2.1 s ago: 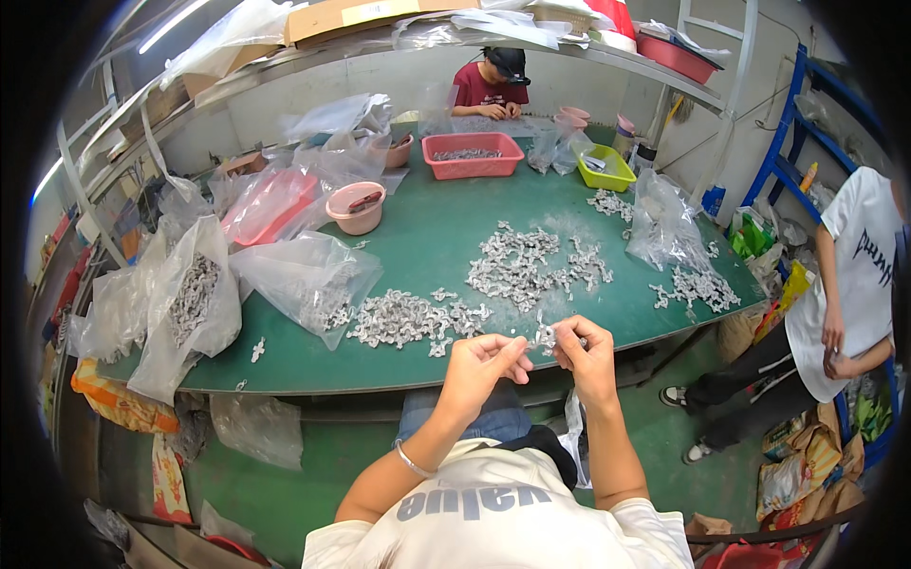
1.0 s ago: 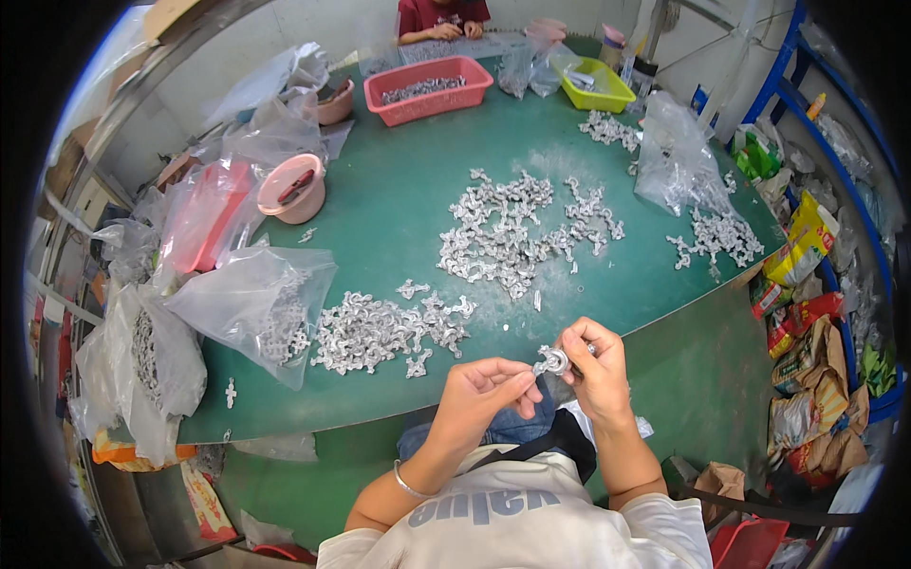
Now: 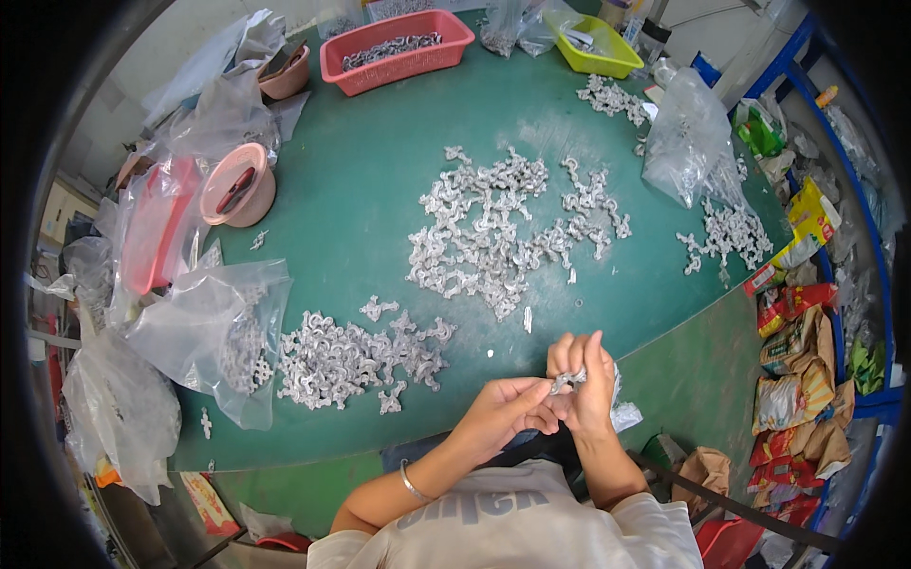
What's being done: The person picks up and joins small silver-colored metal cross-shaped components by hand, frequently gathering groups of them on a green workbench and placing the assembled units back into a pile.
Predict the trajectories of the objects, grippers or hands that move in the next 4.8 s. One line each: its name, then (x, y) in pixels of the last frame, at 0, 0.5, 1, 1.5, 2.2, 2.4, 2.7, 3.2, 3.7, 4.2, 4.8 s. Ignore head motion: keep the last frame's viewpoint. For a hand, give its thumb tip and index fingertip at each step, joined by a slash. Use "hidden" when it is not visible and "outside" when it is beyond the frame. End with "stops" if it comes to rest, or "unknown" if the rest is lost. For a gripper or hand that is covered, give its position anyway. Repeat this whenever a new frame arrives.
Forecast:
silver cross-shaped metal component: hidden hidden (557, 335) (524, 387) (529, 402) (528, 406) (528, 396) (592, 344) (630, 316) (507, 328) (430, 351)
left hand: (544, 386)/(565, 391) (530, 398)/(545, 386) (520, 387)/(519, 355) (500, 409)/(508, 388) (497, 425)/(511, 416) (501, 430)/(516, 425) (501, 418)/(515, 412) (475, 377)/(470, 351) (427, 380)/(426, 352) (417, 397)/(419, 368) (390, 414)/(362, 383)
right hand: (602, 331)/(577, 371) (590, 255)/(617, 236) (553, 338)/(553, 325) (544, 385)/(534, 368) (548, 374)/(548, 393) (545, 372)/(543, 391) (542, 362)/(540, 382) (610, 331)/(605, 344) (650, 310)/(643, 318) (527, 313)/(524, 324) (439, 338)/(441, 347)

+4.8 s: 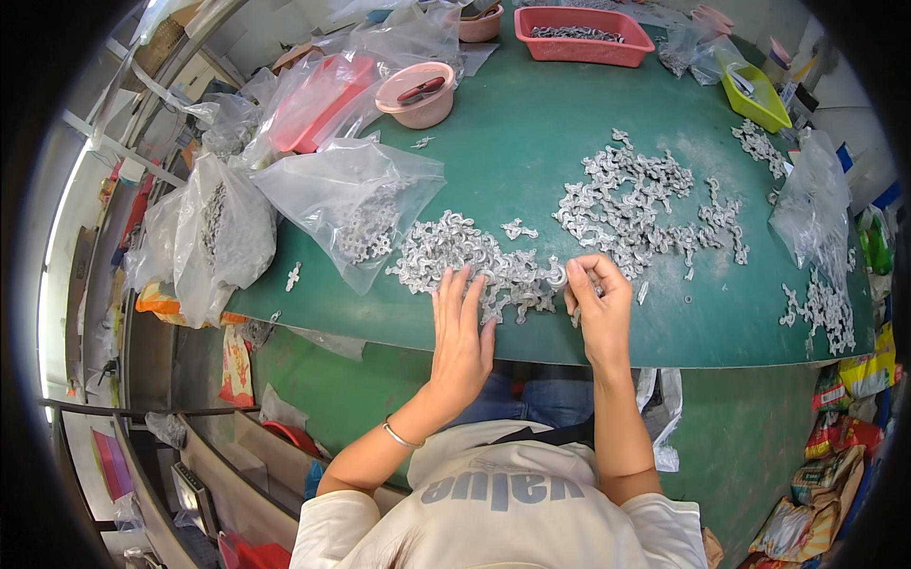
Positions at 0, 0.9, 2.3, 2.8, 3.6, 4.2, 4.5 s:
silver cross-shaped metal component: hidden hidden (645, 365) (590, 439) (628, 317) (613, 302) (624, 309)
left hand: (488, 324)/(483, 279) (559, 317)/(570, 288) (606, 372)/(620, 347) (552, 453)/(561, 427) (602, 345)/(604, 327) (588, 306)/(596, 293) (602, 314)/(607, 303)
right hand: (571, 265)/(567, 276) (620, 264)/(639, 254) (671, 368)/(665, 352) (622, 433)/(617, 417) (644, 309)/(635, 306) (641, 295)/(637, 292) (649, 303)/(643, 303)

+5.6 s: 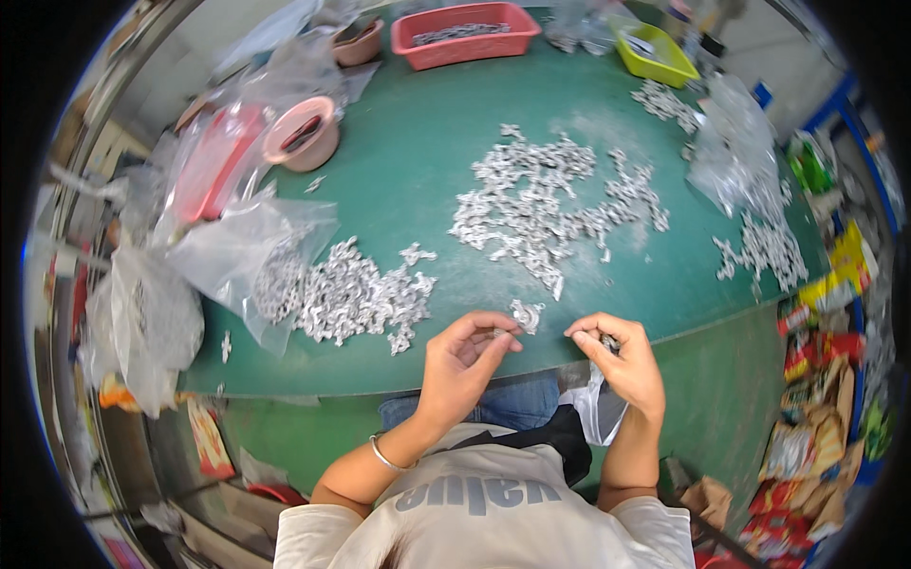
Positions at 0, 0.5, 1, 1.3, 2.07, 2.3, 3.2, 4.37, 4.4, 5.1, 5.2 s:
silver cross-shaped metal component: (527, 316) (520, 327) (515, 343) (515, 348) (523, 357) (526, 356) (523, 354) (527, 352) (525, 351) (526, 335) (524, 333)
left hand: (506, 340)/(510, 325) (503, 356)/(493, 321) (502, 372)/(491, 315) (505, 380)/(502, 321) (517, 394)/(510, 332) (518, 393)/(511, 334) (513, 388)/(508, 330) (520, 383)/(510, 337) (520, 382)/(510, 336) (518, 363)/(510, 323) (518, 360)/(510, 321)
right hand: (577, 339)/(574, 333) (540, 309)/(529, 312) (538, 324)/(527, 327) (541, 328)/(529, 330) unknown

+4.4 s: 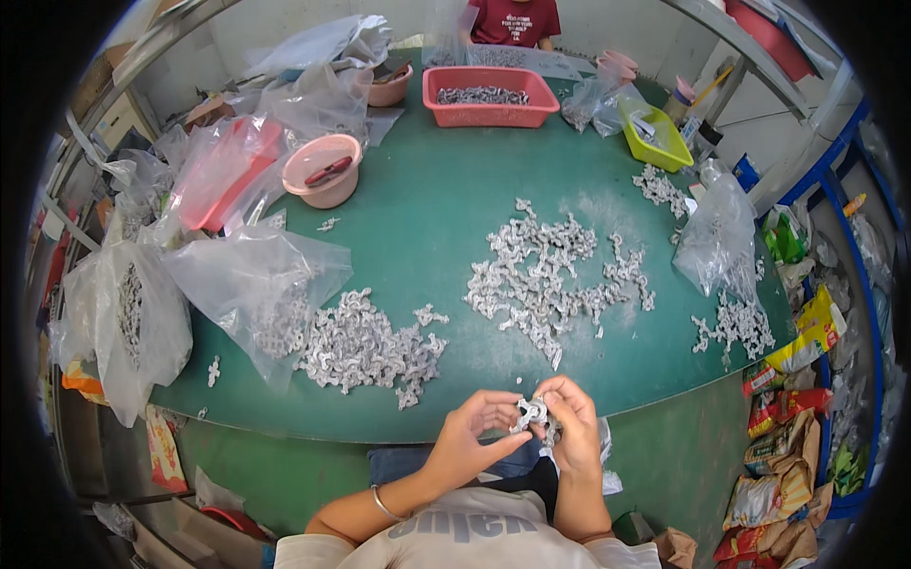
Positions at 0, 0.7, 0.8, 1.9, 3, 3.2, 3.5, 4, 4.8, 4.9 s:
silver cross-shaped metal component: (531, 413) (529, 398) (528, 396) (519, 374) (541, 366) (562, 375) (559, 406) (557, 429) hidden hidden
left hand: (524, 439)/(518, 399) (521, 422)/(515, 387) (521, 420)/(515, 385) (505, 399)/(495, 362) (525, 385)/(527, 363) (541, 399)/(543, 373) (535, 436)/(538, 400) (538, 462)/(540, 409) (405, 375)/(395, 343) (415, 380)/(409, 349)
right hand: (547, 393)/(537, 394) (542, 384)/(535, 383) (542, 383)/(535, 382) (534, 359)/(525, 363) (560, 354)/(551, 356) (580, 364)/(570, 363) (579, 388)/(567, 389) (575, 405)/(561, 406) (561, 339)/(573, 323) (562, 332)/(568, 324)

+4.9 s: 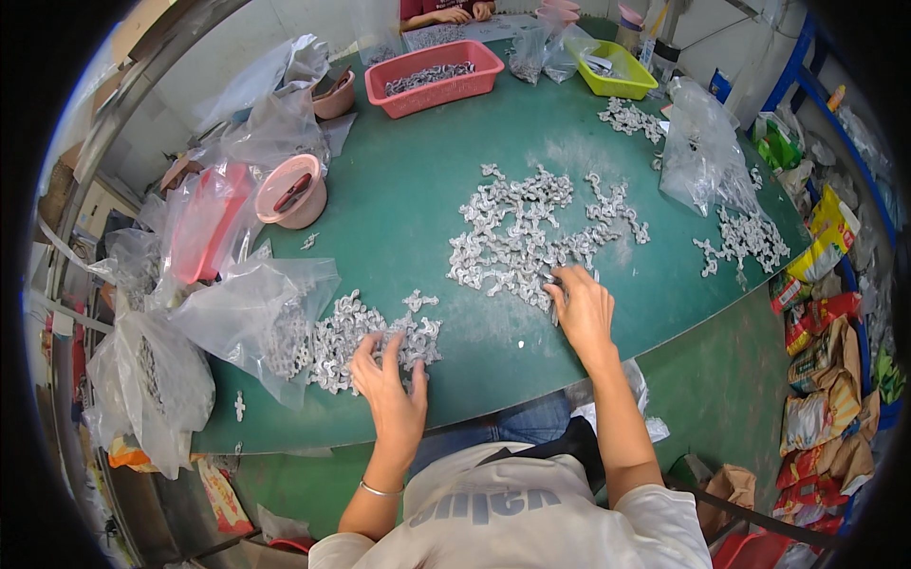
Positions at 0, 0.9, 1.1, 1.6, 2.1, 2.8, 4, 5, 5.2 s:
silver cross-shaped metal component: hidden (649, 277) (639, 291) (514, 191) (505, 151) (541, 165) (542, 185) (545, 195) (547, 195)
left hand: (416, 367)/(400, 338) (546, 377)/(551, 344) (546, 331)/(551, 294) (502, 208)/(496, 188) (464, 163)/(474, 162) (523, 212)/(531, 198) (548, 230)/(518, 166) (568, 251)/(517, 182) (571, 253)/(516, 180)
right hand: (555, 285)/(560, 276) (666, 276)/(667, 276) (653, 286)/(655, 288) (538, 187)/(534, 202) (526, 129)/(522, 140) (541, 116)/(528, 141) (547, 143)/(537, 161) (542, 149)/(532, 174) (541, 140)/(537, 171)

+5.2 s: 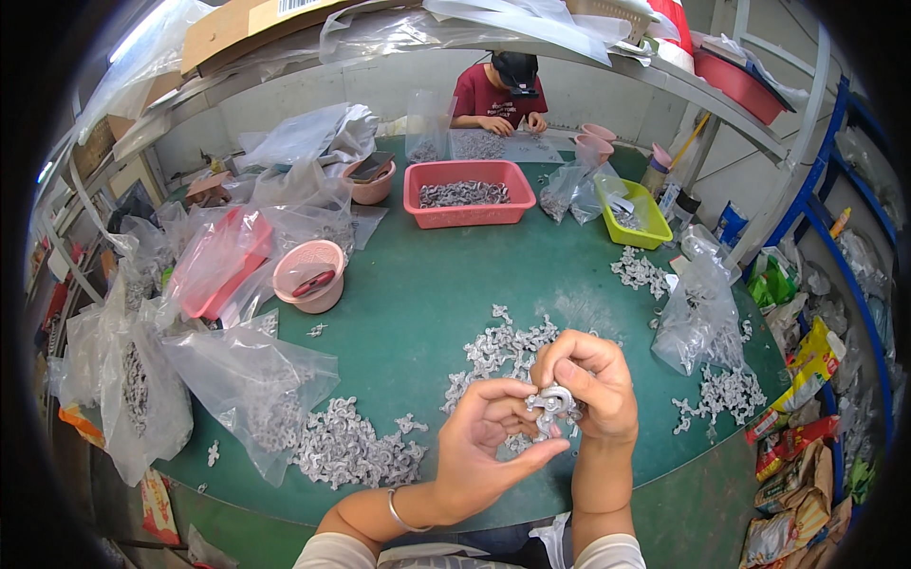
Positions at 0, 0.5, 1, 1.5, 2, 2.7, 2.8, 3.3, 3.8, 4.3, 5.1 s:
silver cross-shaped metal component: (552, 404) (549, 409) (526, 543) (535, 558) (533, 561) (528, 560) (528, 558) (474, 508) (359, 458) hidden hidden
silver cross-shaped metal component: hidden hidden hidden hidden hidden hidden hidden hidden hidden (530, 434) (513, 510)
left hand: (558, 449)/(530, 386) (553, 450)/(531, 389) outside/(515, 531) outside/(524, 545) outside/(525, 544) outside/(521, 544) outside/(520, 542) (467, 527)/(469, 497) (367, 461)/(361, 447) (367, 465)/(358, 448) (495, 517)/(501, 501)
right hand: (560, 363)/(549, 379) (564, 370)/(551, 382) (539, 516)/(525, 524) (549, 530)/(536, 536) (556, 536)/(537, 539) (550, 535)/(532, 539) (550, 535)/(532, 537) (558, 473)/(545, 475) (531, 448)/(535, 436) (532, 448)/(540, 443) (531, 506)/(521, 505)

